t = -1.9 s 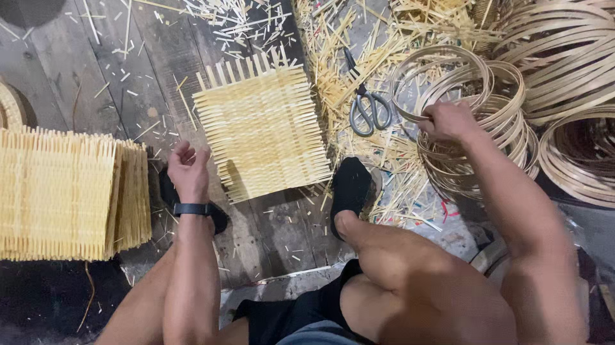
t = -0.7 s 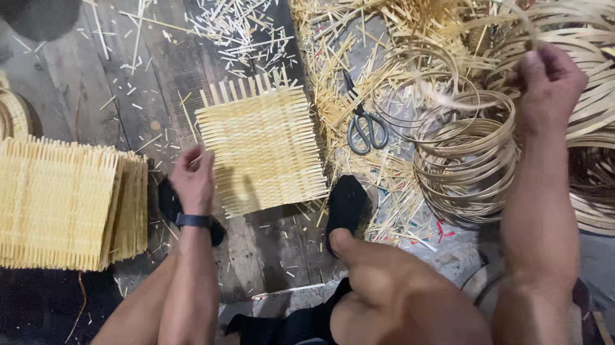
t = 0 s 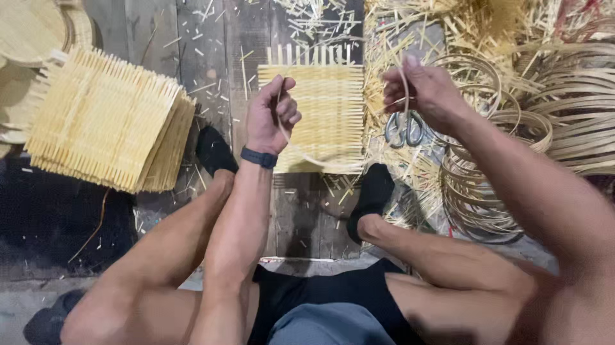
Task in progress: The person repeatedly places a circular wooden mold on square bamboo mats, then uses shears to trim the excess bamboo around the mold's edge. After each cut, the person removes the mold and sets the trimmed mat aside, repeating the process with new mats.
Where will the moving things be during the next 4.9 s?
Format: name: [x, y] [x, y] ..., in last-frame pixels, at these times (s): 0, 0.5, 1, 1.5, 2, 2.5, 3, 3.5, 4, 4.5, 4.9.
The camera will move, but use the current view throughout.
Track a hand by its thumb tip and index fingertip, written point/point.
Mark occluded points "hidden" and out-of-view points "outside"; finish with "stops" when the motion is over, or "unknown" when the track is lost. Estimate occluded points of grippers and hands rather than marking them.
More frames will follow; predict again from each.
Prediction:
thin bamboo hoop: [342, 110] [319, 115] [316, 126] [316, 126] [315, 128] [323, 126] [325, 130] [322, 130] [318, 129] [317, 130] [316, 134]
woven bamboo mat: [312, 117] [312, 117] [312, 117] [312, 117] [312, 117] [322, 117] [326, 123] [322, 129] [318, 129] [317, 130] [316, 134]
left hand: [275, 79]/[289, 85] [273, 94]/[277, 95] [274, 123]/[272, 117] [274, 126]/[268, 120] [273, 132]/[268, 126] [311, 88]/[308, 80] [309, 91]/[309, 87] [313, 89]/[311, 92] [311, 87]/[304, 95] [305, 90]/[290, 80] [282, 115]/[280, 125]
right hand: [408, 55]/[390, 80] [370, 96]/[369, 96] [355, 119]/[358, 112] [355, 118]/[359, 115] [354, 119]/[356, 121] [298, 168]/[300, 130] [299, 167]/[298, 141] [330, 91]/[329, 84] [340, 90]/[335, 95] [312, 73]/[312, 86] [289, 92]/[304, 99]

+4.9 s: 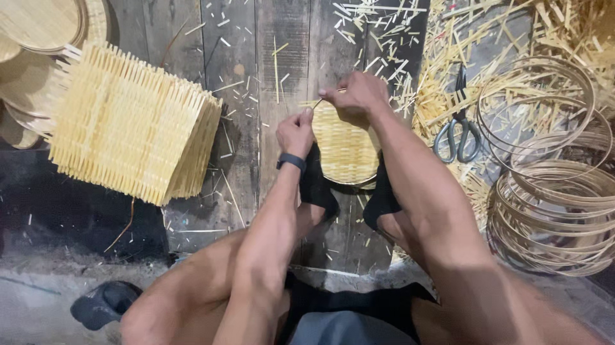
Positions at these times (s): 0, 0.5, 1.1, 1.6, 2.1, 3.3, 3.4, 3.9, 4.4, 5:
thin bamboo hoop: [346, 139] [354, 130] [348, 143] [376, 120] [382, 135] [364, 126] [364, 125] [363, 127] [369, 126] [367, 135]
woven bamboo mat: [346, 139] [354, 129] [347, 137] [375, 114] [382, 129] [363, 129] [364, 128] [364, 128] [370, 129] [366, 138]
circular wooden mold: hidden hidden [348, 143] [373, 121] [380, 134] [366, 126] [366, 125] [364, 126] [371, 126] [370, 138]
metal shears: [459, 117] [459, 117] [459, 117] [459, 117] [459, 117] [459, 134] [432, 128] [431, 144] [416, 119] [420, 118]
left hand: [309, 111]/[306, 120] [326, 109]/[317, 98] [340, 184]/[343, 179] [291, 132]/[289, 121] [309, 133]/[307, 121] [370, 150]/[352, 101] [370, 148]/[352, 99] [379, 140]/[351, 101] [376, 150]/[362, 101] [362, 153]/[382, 110]
right hand: [319, 94]/[336, 99] [414, 81]/[422, 66] [359, 159]/[369, 108] [362, 158]/[360, 105] [362, 159]/[372, 109] [431, 162]/[435, 160] [406, 147]/[411, 151] [423, 162]/[445, 153] [423, 138]/[446, 129] [432, 132]/[450, 124]

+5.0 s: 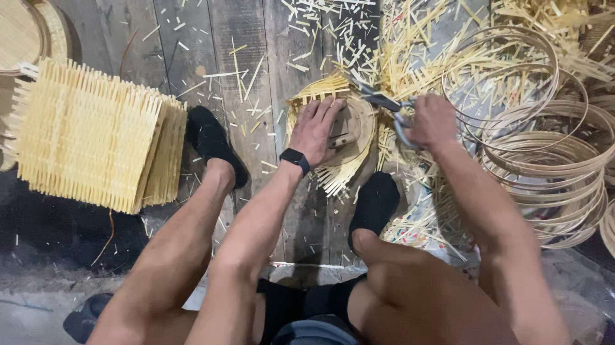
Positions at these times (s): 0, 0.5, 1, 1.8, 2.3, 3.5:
metal shears: [389, 104] [384, 104] [388, 101] [377, 105] stops
left hand: [330, 146]/[341, 100] [345, 143]/[316, 105] [335, 152]/[325, 102] [350, 157]/[343, 123] [353, 151]/[323, 107] [353, 154]/[330, 111]
right hand: [402, 118]/[420, 107] [394, 118]/[413, 104] [404, 112]/[413, 102] [402, 108]/[413, 102] [408, 119]/[414, 109] [411, 109]/[412, 101]

